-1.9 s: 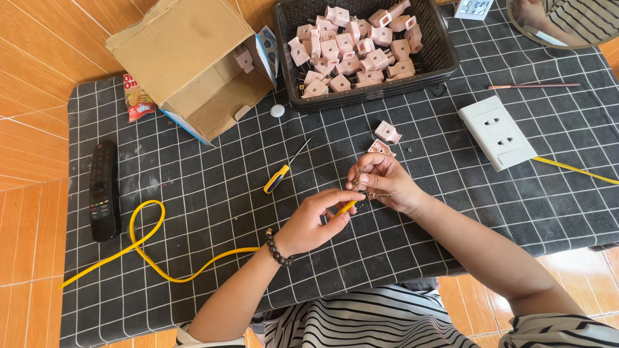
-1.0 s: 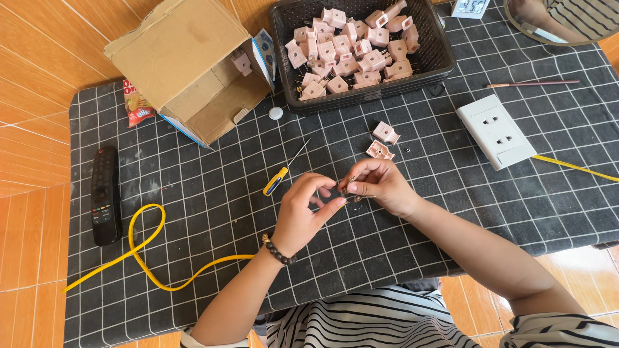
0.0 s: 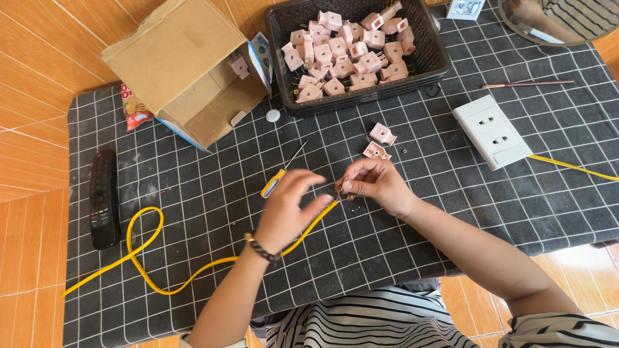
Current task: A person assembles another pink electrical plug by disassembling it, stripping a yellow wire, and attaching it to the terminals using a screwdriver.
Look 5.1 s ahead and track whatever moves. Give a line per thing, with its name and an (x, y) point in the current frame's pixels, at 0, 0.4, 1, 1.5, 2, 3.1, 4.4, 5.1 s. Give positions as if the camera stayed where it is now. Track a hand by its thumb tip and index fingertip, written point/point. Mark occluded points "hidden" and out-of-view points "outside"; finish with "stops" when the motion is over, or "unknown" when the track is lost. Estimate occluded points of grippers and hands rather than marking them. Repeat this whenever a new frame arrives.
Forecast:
yellow wire with metal prongs: (168, 293) (185, 279) stops
yellow-handled screwdriver: (280, 174) (279, 173) (298, 181) (300, 185) (301, 183) (305, 189) (306, 182) (286, 181)
left hand: (327, 192)/(324, 179) (279, 186)/(280, 166) (301, 184)/(299, 178) (301, 185)/(299, 181) (301, 184)/(303, 183) (310, 191)/(310, 182) (308, 188)/(308, 175) (289, 185)/(283, 178)
right hand: (341, 187)/(341, 179) (365, 151)/(369, 146) (365, 156)/(369, 150) (358, 164)/(362, 157) (355, 168)/(358, 161) (353, 168)/(356, 161) (355, 162)/(358, 155) (355, 160)/(358, 154)

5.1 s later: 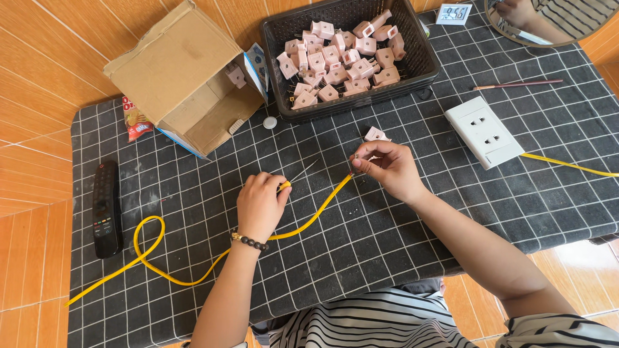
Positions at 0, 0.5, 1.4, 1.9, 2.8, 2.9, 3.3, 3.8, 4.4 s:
pink plug casing half: (375, 135) (375, 135) (375, 135) (375, 135) (375, 135) (375, 135) (376, 137) (371, 134) (354, 152)
left hand: (288, 189)/(283, 182) (330, 214)/(334, 195) (326, 210)/(331, 190) (327, 211)/(332, 191) (325, 208)/(330, 190) (326, 208)/(331, 190) (326, 208)/(331, 191) (326, 207)/(330, 189) (336, 205)/(338, 183)
right hand: (351, 162)/(354, 156) (351, 164)/(352, 156) (361, 159)/(357, 154) (363, 154)/(355, 158) (367, 143)/(367, 137) (374, 147)/(373, 132) (372, 142)/(377, 127) (381, 132)/(367, 126) (353, 162)/(344, 143)

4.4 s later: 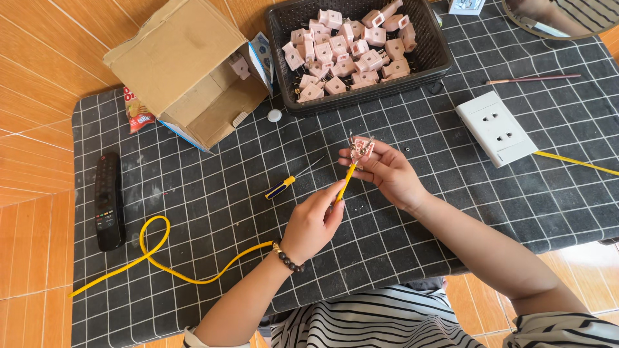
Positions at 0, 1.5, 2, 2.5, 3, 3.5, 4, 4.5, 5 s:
yellow wire with metal prongs: (201, 282) (204, 281) (201, 283) (184, 297) stops
pink plug casing half: (362, 148) (360, 159) (360, 159) (341, 182) (341, 182) (344, 182) stops
left hand: (342, 203)/(344, 180) (347, 207)/(353, 186) (342, 206)/(346, 183) (344, 197)/(346, 196) stops
right hand: (361, 159)/(351, 139) (360, 156)/(347, 151) (363, 153)/(347, 152) (344, 180)/(329, 173) (346, 186)/(332, 172) (346, 186)/(331, 172) (343, 187)/(331, 171) (346, 184)/(334, 172) (345, 181)/(331, 172)

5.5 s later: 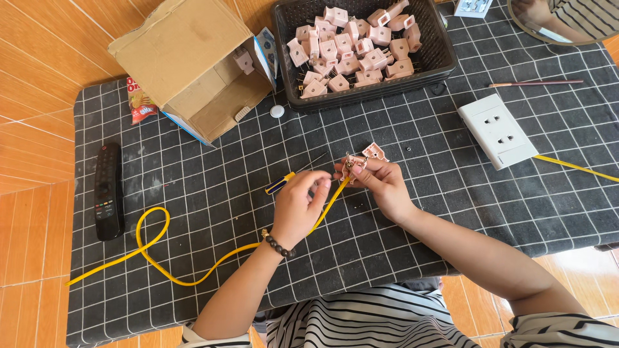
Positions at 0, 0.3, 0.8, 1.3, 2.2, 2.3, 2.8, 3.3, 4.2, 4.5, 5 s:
yellow wire with metal prongs: (186, 283) (183, 286) (178, 290) (176, 293) (185, 288) (186, 287) (189, 287) stops
pink plug casing half: (354, 165) (350, 171) (346, 181) (343, 190) (348, 176) (347, 175) (350, 175) (349, 176) (338, 206) stops
left hand: (329, 182)/(329, 176) (342, 196)/(347, 173) (342, 194)/(348, 173) (339, 191)/(346, 183) (344, 195)/(339, 172) (344, 193)/(338, 170) (341, 190)/(339, 171) (345, 195)/(333, 164) (329, 196)/(335, 195) stops
right hand: (354, 166)/(342, 157) (345, 173)/(335, 162) (339, 187)/(331, 173) (340, 197)/(332, 186) (346, 173)/(336, 167) (345, 173)/(335, 166) (345, 176)/(337, 165) (342, 179)/(336, 167) (334, 212)/(322, 203) (338, 210)/(324, 208) (337, 213)/(324, 209)

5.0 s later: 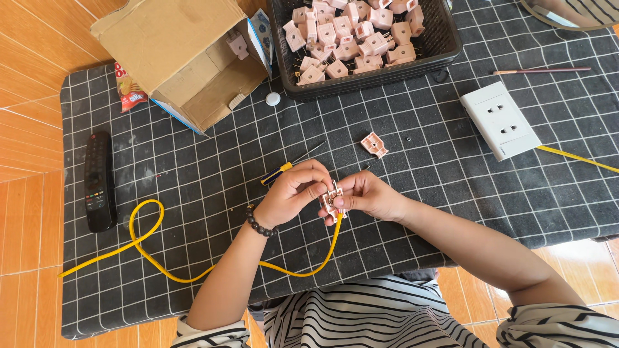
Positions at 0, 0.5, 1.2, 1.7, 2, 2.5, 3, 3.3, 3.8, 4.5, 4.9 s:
yellow wire with metal prongs: (185, 281) (184, 281) (181, 283) (181, 284) (181, 284) (179, 284) (182, 288) (188, 302) (192, 303) (188, 298) (188, 290)
pink plug casing half: (333, 200) (334, 200) (341, 175) (341, 173) (342, 172) (343, 182) (343, 191) (349, 193) (349, 195) (351, 182) (352, 169)
pink plug cover half: (373, 145) (373, 145) (373, 145) (373, 145) (373, 145) (373, 145) (373, 145) (373, 145) (352, 149) (320, 156) (339, 181)
left hand: (327, 184)/(332, 189) (328, 180)/(337, 181) (340, 186)/(341, 171) (340, 190)/(340, 166) (339, 189)/(341, 168) (323, 172)/(342, 160) (335, 191)/(347, 153) (366, 188)/(384, 154) (354, 173)/(356, 164) (332, 171)/(315, 156) (344, 196)/(339, 172)
right hand: (333, 204)/(320, 200) (331, 201)/(323, 199) (332, 173)/(332, 175) (337, 168)/(337, 172) (337, 168)/(337, 171) (333, 189)/(331, 184) (333, 199)/(329, 193) (338, 198)/(336, 193) (340, 202)/(338, 196) (343, 185)/(337, 182) (346, 168)/(341, 163)

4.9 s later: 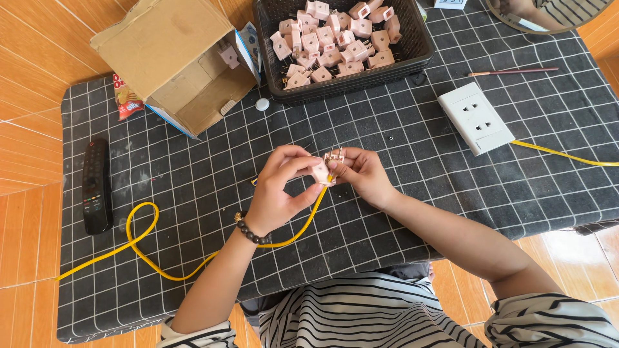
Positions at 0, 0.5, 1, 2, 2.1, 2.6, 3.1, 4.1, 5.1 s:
pink plug casing half: (334, 163) (337, 168) (334, 170) (330, 168) (331, 169) (328, 176) (322, 199) (306, 182) (317, 187)
pink plug cover half: (320, 172) (332, 167) (330, 170) (327, 166) (329, 168) (327, 175) (321, 203) (308, 182) (320, 188)
small black screw: (350, 162) (350, 162) (350, 162) (350, 162) (350, 162) (350, 162) (350, 162) (353, 165) (321, 180)
left hand: (323, 185)/(319, 163) (330, 183)/(338, 167) (324, 181)/(333, 166) (319, 182)/(329, 168) (321, 184)/(332, 171) (321, 178)/(309, 163) (337, 203)/(314, 206) (305, 160)/(302, 181) (322, 165)/(318, 185)
right hand: (328, 162)/(324, 158) (327, 165)/(323, 158) (326, 169)/(321, 162) (324, 183)/(317, 160) (321, 182)/(317, 161) (322, 191)/(323, 143) (325, 217)/(314, 164) (358, 168)/(355, 163) (322, 181)/(321, 177)

